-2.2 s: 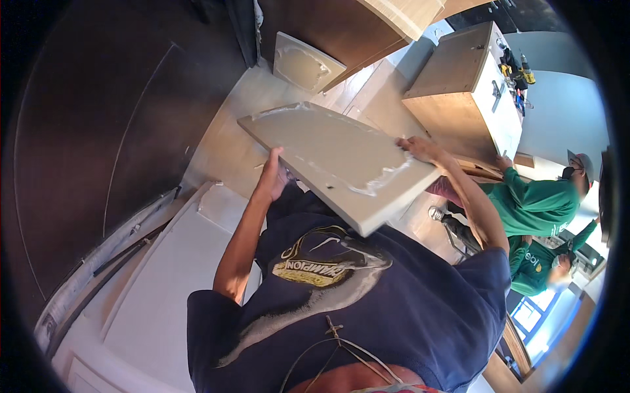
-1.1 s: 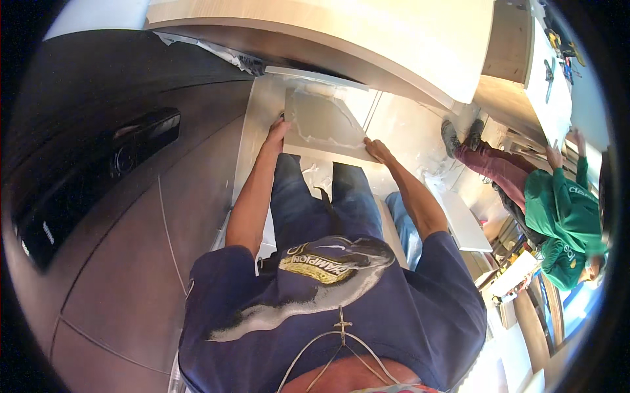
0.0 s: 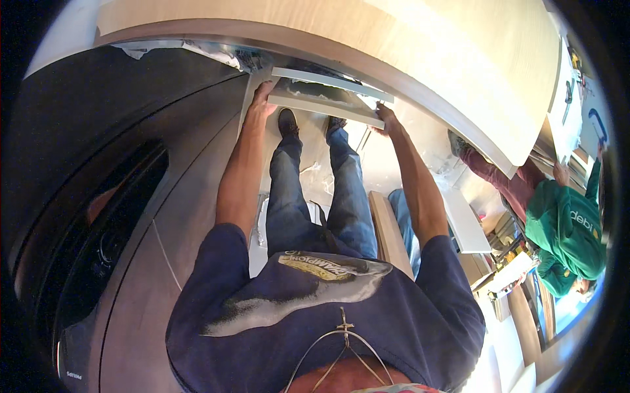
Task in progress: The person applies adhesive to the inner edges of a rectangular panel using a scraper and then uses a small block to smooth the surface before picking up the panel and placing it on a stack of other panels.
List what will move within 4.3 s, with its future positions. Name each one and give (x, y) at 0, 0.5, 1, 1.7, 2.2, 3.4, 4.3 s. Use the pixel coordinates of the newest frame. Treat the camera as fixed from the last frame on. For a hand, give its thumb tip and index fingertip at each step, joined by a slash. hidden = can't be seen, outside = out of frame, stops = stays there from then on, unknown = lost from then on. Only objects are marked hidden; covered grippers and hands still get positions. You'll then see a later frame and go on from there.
beige rectangular panel with adhesive: (325, 101) (336, 91) (327, 115) (324, 118) (334, 117) (356, 107) (356, 107)
beige rectangular panel with adhesive: (330, 84) (336, 82) (325, 100) (322, 105) (333, 105) (373, 98) hidden
left hand: (273, 78)/(281, 79) (287, 63)/(279, 61) (272, 98)/(266, 96) (276, 118)/(267, 115) (281, 98)/(276, 98) (384, 206)/(384, 203) (368, 315)/(360, 309)
right hand: (373, 100)/(364, 114) (393, 98)/(379, 98) (376, 120)/(368, 116) (354, 136)/(354, 139) (370, 116)/(359, 122) (339, 175)/(342, 165) (312, 191)/(309, 183)

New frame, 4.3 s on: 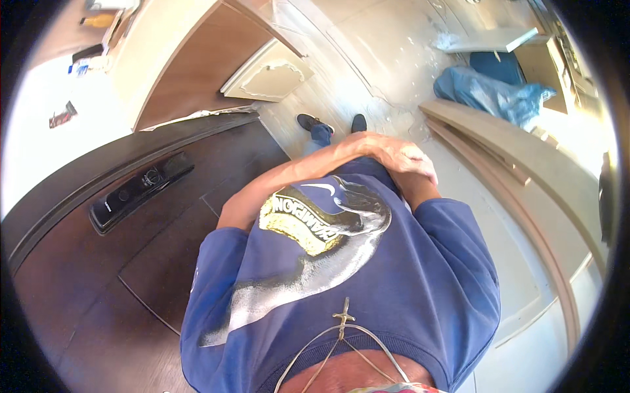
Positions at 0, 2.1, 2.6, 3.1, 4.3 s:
right hand: (344, 145)/(342, 143) (381, 127)/(379, 124) (379, 113)/(376, 111) (371, 107)/(367, 103) (366, 123)/(366, 122)

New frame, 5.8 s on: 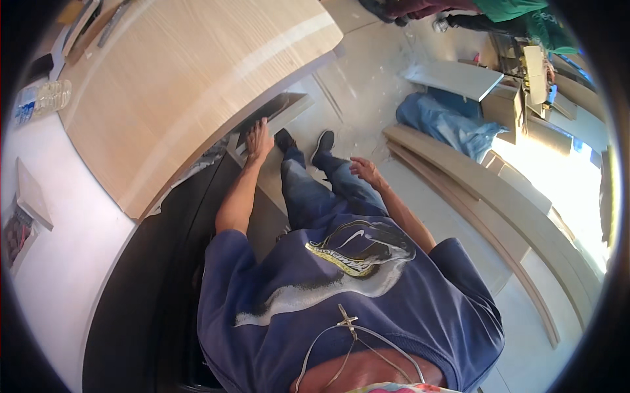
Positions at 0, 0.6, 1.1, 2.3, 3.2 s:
beige rectangular panel with adhesive: (276, 116) (270, 118) (268, 127) (294, 153) (328, 115)
beige rectangular panel with adhesive: (270, 110) (275, 109) (286, 113) (324, 127) (334, 75)
left hand: (270, 136)/(265, 121) (263, 140)/(257, 122) (258, 148)/(257, 129) (290, 172)/(279, 145) (364, 123)/(339, 98)
right hand: (354, 163)/(350, 159) (318, 160)/(319, 148) (291, 118)/(282, 104) (346, 106)/(343, 94) (400, 126)/(382, 115)

